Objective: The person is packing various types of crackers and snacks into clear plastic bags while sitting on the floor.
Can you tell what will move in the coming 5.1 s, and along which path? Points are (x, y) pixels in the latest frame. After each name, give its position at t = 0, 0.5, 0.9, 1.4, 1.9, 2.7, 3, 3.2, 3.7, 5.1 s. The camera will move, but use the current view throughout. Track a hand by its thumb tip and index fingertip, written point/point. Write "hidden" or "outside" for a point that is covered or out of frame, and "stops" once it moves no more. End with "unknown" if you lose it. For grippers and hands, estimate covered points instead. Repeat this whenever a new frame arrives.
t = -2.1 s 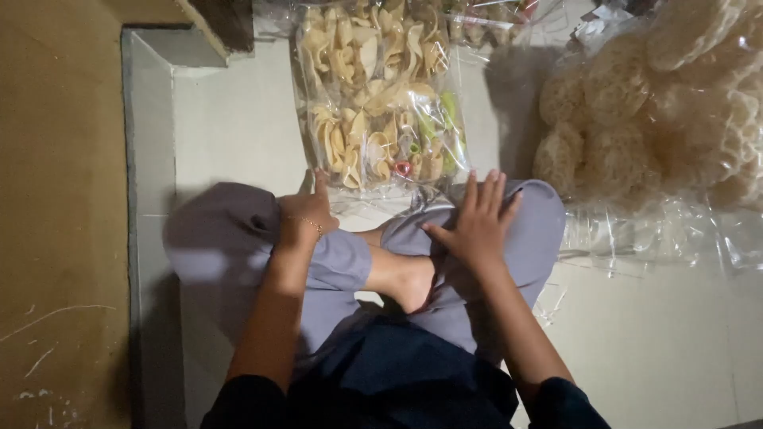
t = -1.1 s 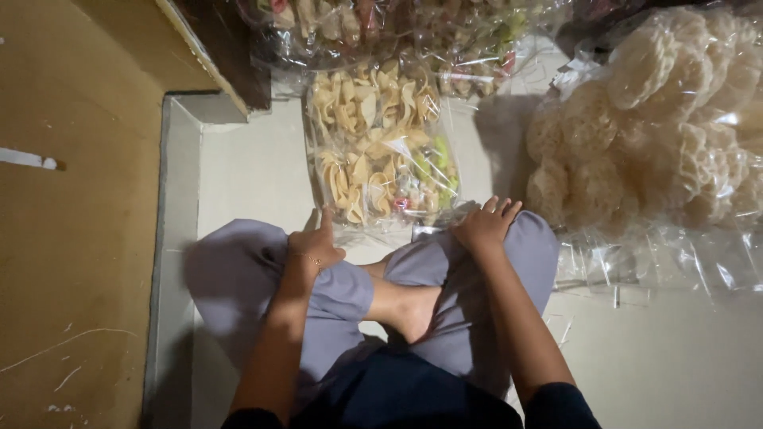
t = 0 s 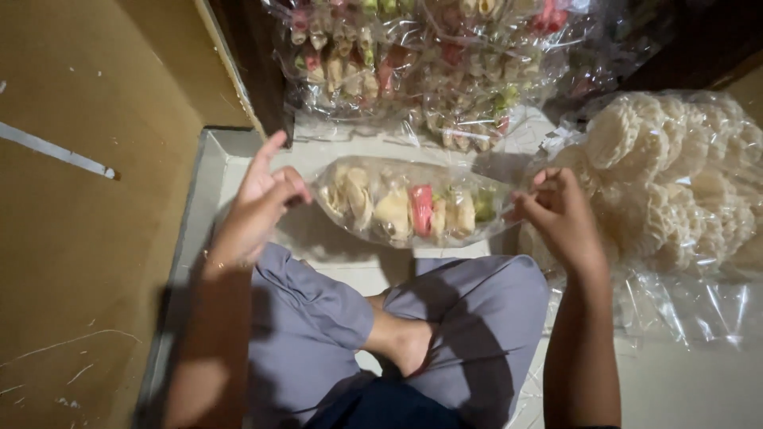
left hand: (301, 183)/(284, 138) (272, 113)/(253, 66) (273, 113)/(257, 76) (270, 111)/(255, 74) (295, 107)/(294, 69) (347, 144)/(332, 154) (325, 143)/(315, 147) (321, 147)/(311, 150) (319, 158)/(311, 163) (339, 154)/(344, 82)
right hand: (516, 195)/(533, 177) (543, 162)/(556, 150) (533, 162)/(539, 155) (511, 180)/(500, 167) (518, 195)/(513, 191) (526, 200)/(518, 197) (528, 202)/(522, 199) (527, 202)/(521, 198) (526, 201)/(522, 194) (538, 204)/(533, 192)

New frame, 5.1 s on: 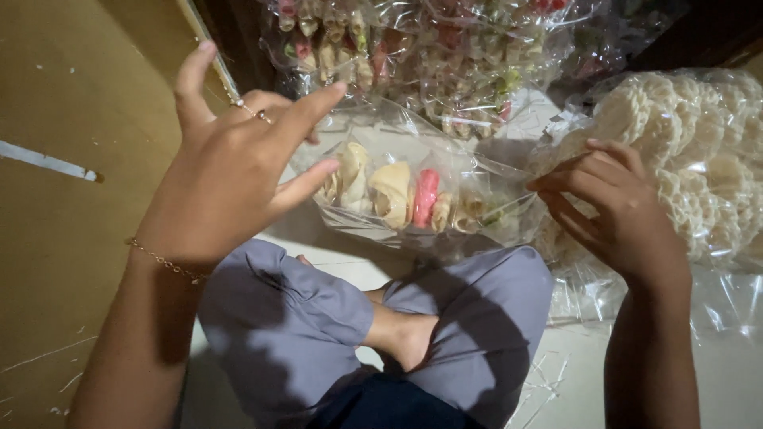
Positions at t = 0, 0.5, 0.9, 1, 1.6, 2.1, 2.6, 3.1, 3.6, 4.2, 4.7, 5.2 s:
clear plastic bag of mixed colorful crackers: (415, 191) (431, 197) (445, 199) (450, 195) (429, 168) (423, 165) (425, 173) (423, 178) (416, 172) stops
left hand: (333, 157)/(336, 79) (428, 209)/(439, 141) (424, 194)/(424, 189) (427, 197)/(429, 189) (417, 194)/(429, 186) (418, 203)/(423, 195) (417, 203)/(431, 192) (455, 213)/(454, 189) (463, 204)/(463, 197) (461, 196)/(460, 189) (456, 192)/(451, 192) (460, 210)/(449, 216)
right hand: (543, 202)/(538, 190) (541, 207)/(531, 167) (523, 234)/(521, 193) (510, 243)/(500, 190) (463, 242)/(449, 186) (459, 227)/(448, 189) (498, 228)/(472, 159) (501, 227)/(479, 159) (499, 201)/(488, 153) (484, 212)/(483, 149) (476, 201)/(525, 189) (497, 187)/(551, 172)

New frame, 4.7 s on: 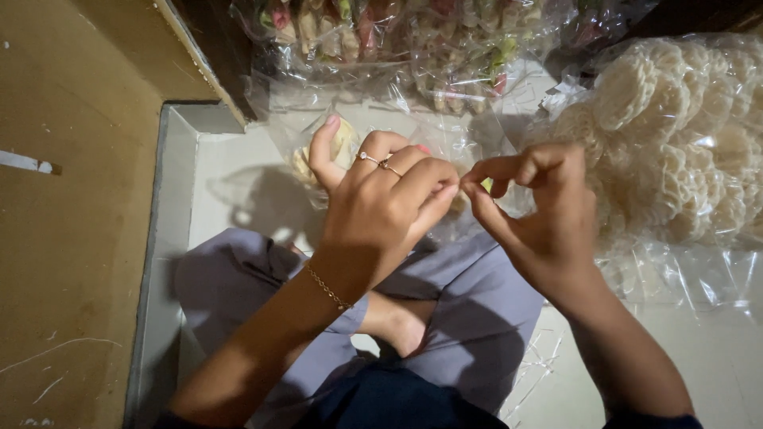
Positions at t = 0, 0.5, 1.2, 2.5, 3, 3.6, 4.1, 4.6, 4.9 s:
clear plastic bag of mixed colorful crackers: (411, 155) (412, 155) (412, 161) (411, 179) (421, 181) (426, 188) (419, 193) (424, 195) (429, 182)
left hand: (451, 178)/(446, 178) (456, 198)/(444, 205) (438, 187)/(436, 195) (435, 174)/(431, 175) (453, 158)/(442, 163) (460, 132)/(453, 131) (449, 126)/(448, 130) (452, 133)/(451, 136) (446, 134)/(455, 111)
right hand: (472, 187)/(528, 174) (494, 170)/(553, 153) (534, 158)/(574, 139) (572, 278)/(592, 276) unknown

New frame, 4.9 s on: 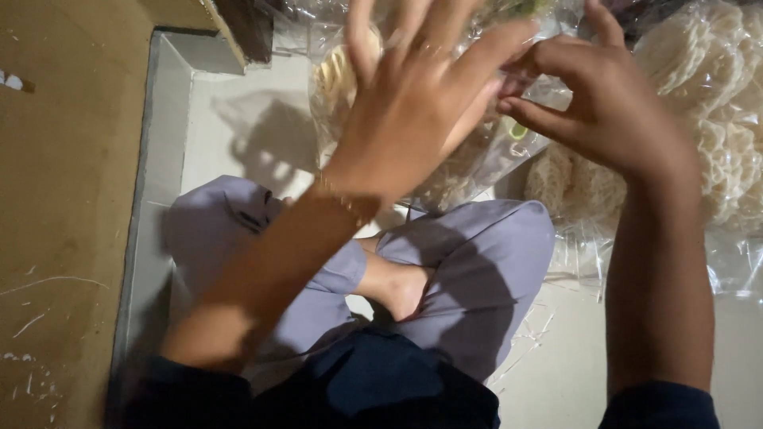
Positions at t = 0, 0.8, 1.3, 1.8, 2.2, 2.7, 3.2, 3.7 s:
clear plastic bag of mixed colorful crackers: (465, 125) (425, 103) (421, 104) stops
left hand: (493, 68)/(517, 30) (449, 196)/(445, 151) (450, 197)/(446, 157) (448, 196)/(446, 160) (451, 195)/(449, 162) (459, 196)/(457, 157) stops
right hand: (510, 115)/(518, 90) (495, 102)/(486, 96) (499, 136)/(457, 87) (493, 142)/(462, 119) (487, 144)/(458, 121) (483, 151)/(462, 133) (484, 149)/(469, 124) (472, 148)/(463, 132)

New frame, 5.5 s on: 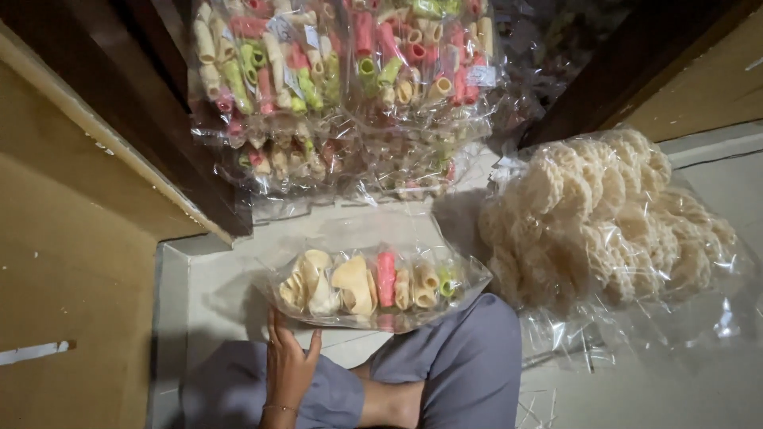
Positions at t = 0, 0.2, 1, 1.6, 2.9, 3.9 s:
left hand: (319, 335)/(277, 311) (317, 334)/(283, 316) (313, 340)/(291, 333) (311, 343)/(288, 338) (311, 344)/(288, 331) (238, 295)/(251, 266)

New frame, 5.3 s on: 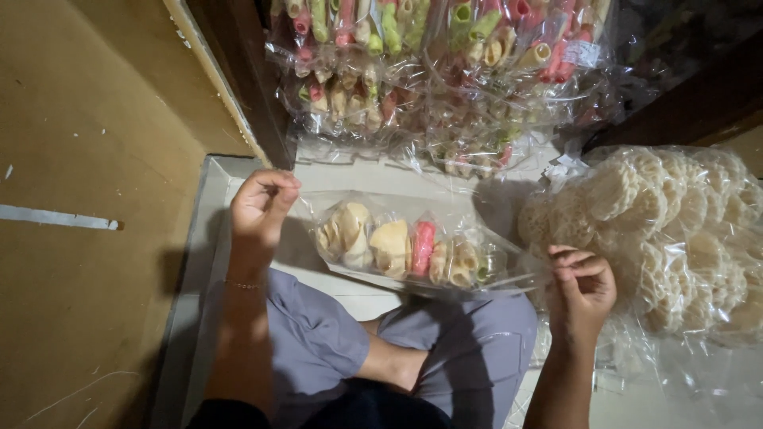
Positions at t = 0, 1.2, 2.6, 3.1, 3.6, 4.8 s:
clear plastic bag of mixed colorful crackers: (408, 244) (396, 241) (387, 224) (377, 245) (379, 248) (412, 218)
left hand: (295, 189)/(292, 188) (257, 178)/(260, 188) (248, 197)/(252, 196) (254, 211)/(251, 213) (280, 213)/(276, 215) (325, 242)/(321, 246)
right hand: (558, 268)/(569, 276) (560, 254)/(549, 260) (522, 254)/(521, 255) (507, 272)/(509, 278) (506, 279)/(504, 284) (491, 283)/(495, 295)

